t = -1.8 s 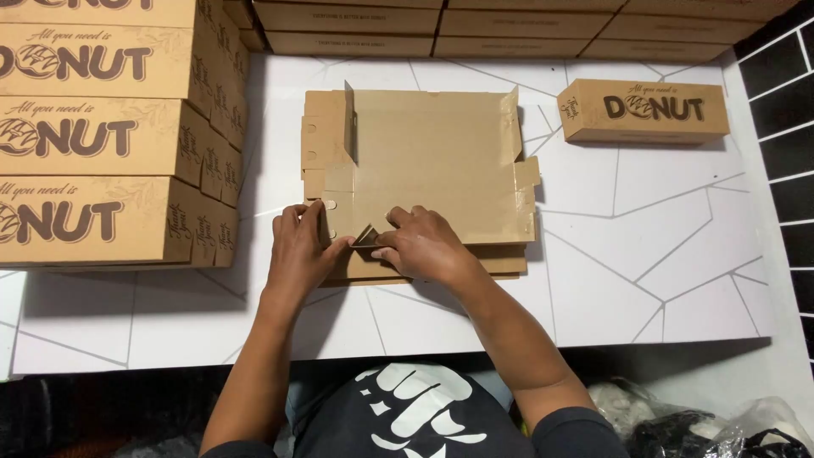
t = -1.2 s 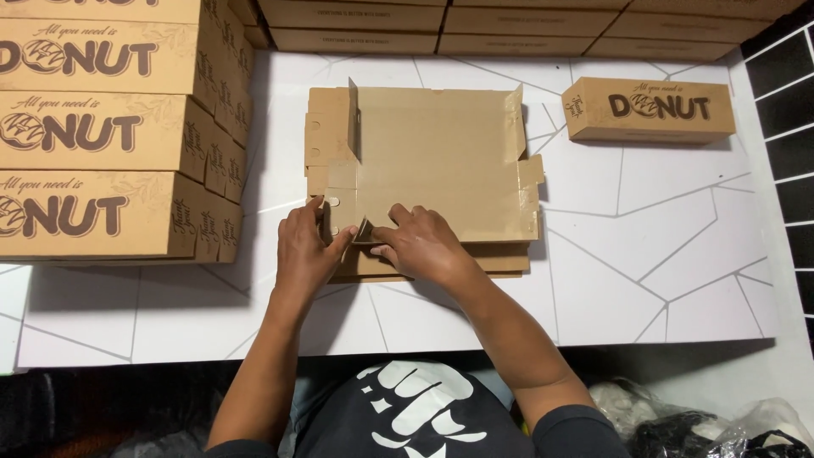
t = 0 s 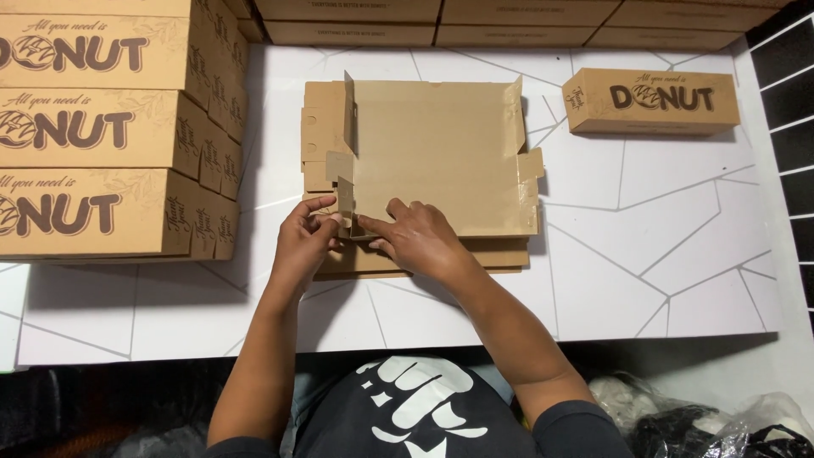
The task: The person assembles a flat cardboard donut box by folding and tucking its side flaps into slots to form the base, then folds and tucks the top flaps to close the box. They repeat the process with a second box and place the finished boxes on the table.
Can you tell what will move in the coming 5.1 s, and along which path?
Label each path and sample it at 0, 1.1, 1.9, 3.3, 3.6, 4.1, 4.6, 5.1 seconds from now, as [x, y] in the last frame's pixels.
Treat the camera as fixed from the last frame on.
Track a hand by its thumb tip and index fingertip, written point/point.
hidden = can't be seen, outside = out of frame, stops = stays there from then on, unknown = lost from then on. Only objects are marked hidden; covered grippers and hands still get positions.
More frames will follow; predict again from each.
brown cardboard donut box: [436, 163] [435, 163] [435, 162] [411, 166] stops
left hand: [340, 222]/[334, 204] [345, 226]/[340, 214] [352, 219]/[344, 190] [336, 253]/[330, 239] [336, 254]/[331, 239] [332, 253]/[330, 244] [339, 257]/[335, 243] [332, 204]/[313, 195]
right hand: [375, 242]/[360, 220] [377, 239]/[356, 216] [386, 244]/[381, 227] [496, 242]/[497, 230] [497, 246]/[501, 235] [500, 246]/[497, 240] [504, 245]/[499, 237] [417, 218]/[408, 220]

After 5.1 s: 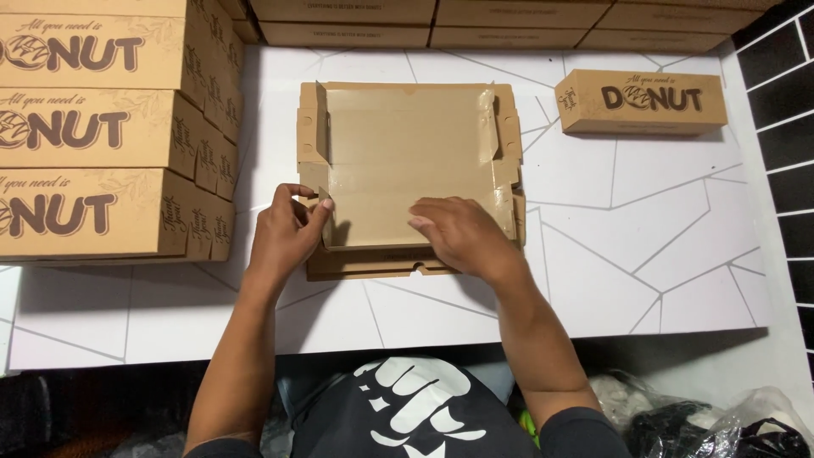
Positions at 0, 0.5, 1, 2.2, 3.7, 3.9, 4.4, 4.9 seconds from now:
brown cardboard donut box: [411, 169] [411, 169] [411, 170] [416, 174] [422, 198] [420, 190] [422, 196] [422, 208]
left hand: [329, 205]/[309, 196] [328, 196]/[289, 162] [325, 199]/[314, 161] [321, 200]/[316, 192] [294, 207]/[322, 212] [305, 198]/[313, 168] [321, 216]/[320, 207] [325, 203]/[327, 187]
right hand: [413, 217]/[404, 220] [371, 227]/[374, 217] [371, 231]/[374, 218] [370, 225]/[370, 210] [349, 224]/[359, 220] [351, 210]/[356, 212] [345, 217]/[360, 225] [333, 207]/[349, 207]

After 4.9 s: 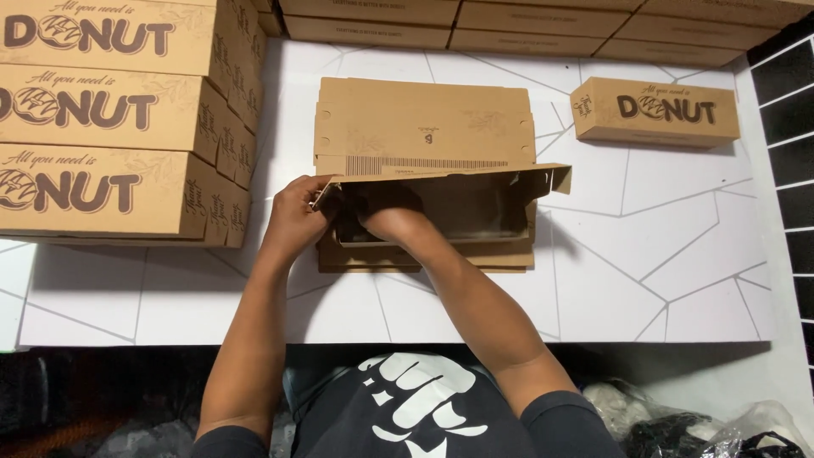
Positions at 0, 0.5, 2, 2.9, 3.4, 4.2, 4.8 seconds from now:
brown cardboard donut box: [435, 206] [435, 208] [435, 211] [435, 211] [431, 213] [431, 215] [427, 190]
left hand: [340, 196]/[342, 181] [345, 194]/[341, 179] [338, 207]/[339, 178] [337, 197]/[333, 188] [347, 223]/[335, 188] [399, 243]/[402, 230] [384, 242]/[388, 241]
right hand: [348, 200]/[363, 202] [353, 193]/[357, 193] [367, 207]/[380, 204] [430, 251]/[447, 250] [439, 268]/[457, 267] [450, 252]/[471, 255] [526, 197]/[527, 174]

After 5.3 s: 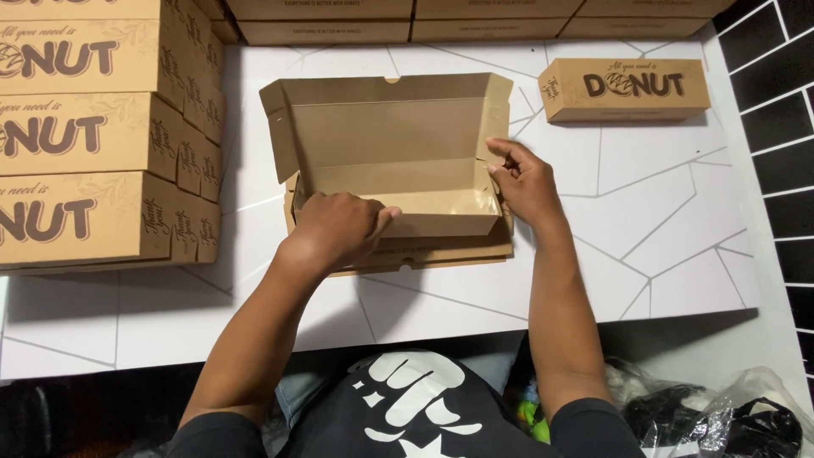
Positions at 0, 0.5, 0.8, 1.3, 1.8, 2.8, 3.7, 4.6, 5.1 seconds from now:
brown cardboard donut box: [394, 165] [388, 171] [387, 173] [387, 173] [386, 166] [383, 167] [385, 170] stops
left hand: [390, 212]/[373, 227] [432, 255]/[427, 240] [425, 256]/[438, 240] [419, 251]/[424, 240] [431, 233]/[433, 213] [467, 160]/[449, 163] [479, 173]/[463, 182] [466, 164]/[472, 169] [484, 166]/[466, 171]
right hand: [488, 170]/[485, 142] [491, 172]/[490, 139] [485, 162]/[479, 137] [477, 151]/[463, 138] [481, 164]/[464, 160] [476, 186]/[477, 173] [489, 175]/[493, 159] [481, 169]/[492, 155] [477, 161]/[488, 139]

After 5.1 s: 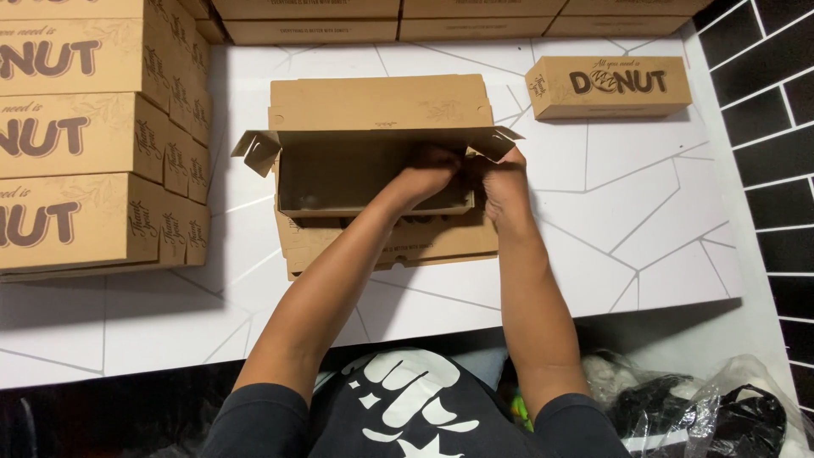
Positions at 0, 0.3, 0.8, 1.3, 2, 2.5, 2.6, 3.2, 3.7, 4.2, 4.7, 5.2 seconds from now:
brown cardboard donut box: [378, 173] [380, 174] [384, 181] [390, 179] [394, 178] [395, 166] [395, 169] [387, 138] [386, 140] [388, 141] [390, 171] [381, 159]
left hand: [474, 163]/[456, 168] [474, 165]/[470, 164] [456, 165]/[453, 170] [295, 192]/[284, 190] [292, 175]/[300, 194] [286, 168]/[295, 184] [290, 173]/[296, 186] [308, 164]/[290, 160] [297, 162]/[290, 159] [288, 159]/[284, 163] [309, 220]/[296, 216] [294, 182]/[284, 192]
right hand: [467, 158]/[478, 136] [470, 160]/[477, 145] [475, 168]/[479, 156] [475, 168]/[483, 171] [480, 172]/[497, 165] [482, 177]/[496, 163] [482, 174]/[494, 165] [469, 157]/[494, 147] [477, 167]/[492, 151] [476, 158]/[493, 162] [484, 212]/[490, 190] [470, 181]/[476, 164]

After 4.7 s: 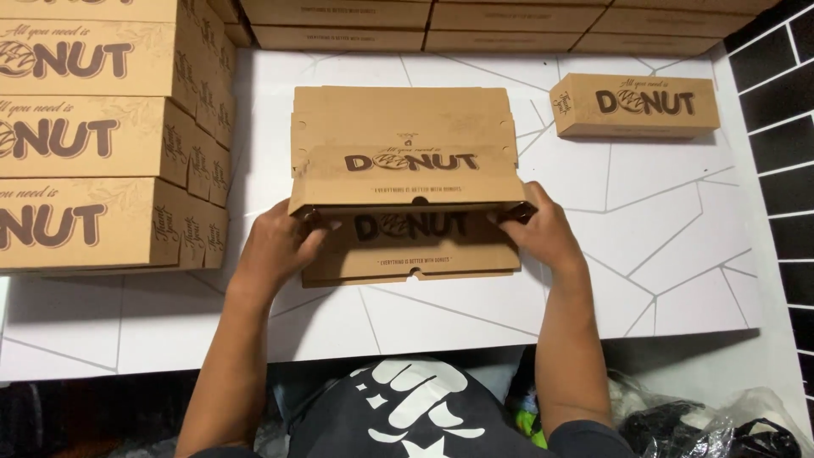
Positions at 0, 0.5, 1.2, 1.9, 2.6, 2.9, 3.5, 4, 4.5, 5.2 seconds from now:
brown cardboard donut box: [410, 179] [401, 166] [408, 155] [407, 197] [409, 189] [406, 190] [406, 192] stops
left hand: [325, 224]/[312, 219] [313, 185]/[302, 194] [330, 204]/[320, 206] [343, 218]/[335, 176] [372, 219]/[379, 211] [403, 222]/[410, 215] [389, 223]/[400, 218] [354, 220]/[355, 216] [373, 193]/[359, 157] [359, 185]/[357, 156]
right hand: [502, 226]/[510, 204] [490, 193]/[497, 176] [482, 204]/[487, 202] [488, 252]/[480, 209] [454, 220]/[455, 214] [422, 222]/[420, 217] [427, 222]/[431, 215] [474, 217]/[477, 211] [478, 186]/[488, 165] [469, 184]/[471, 169]

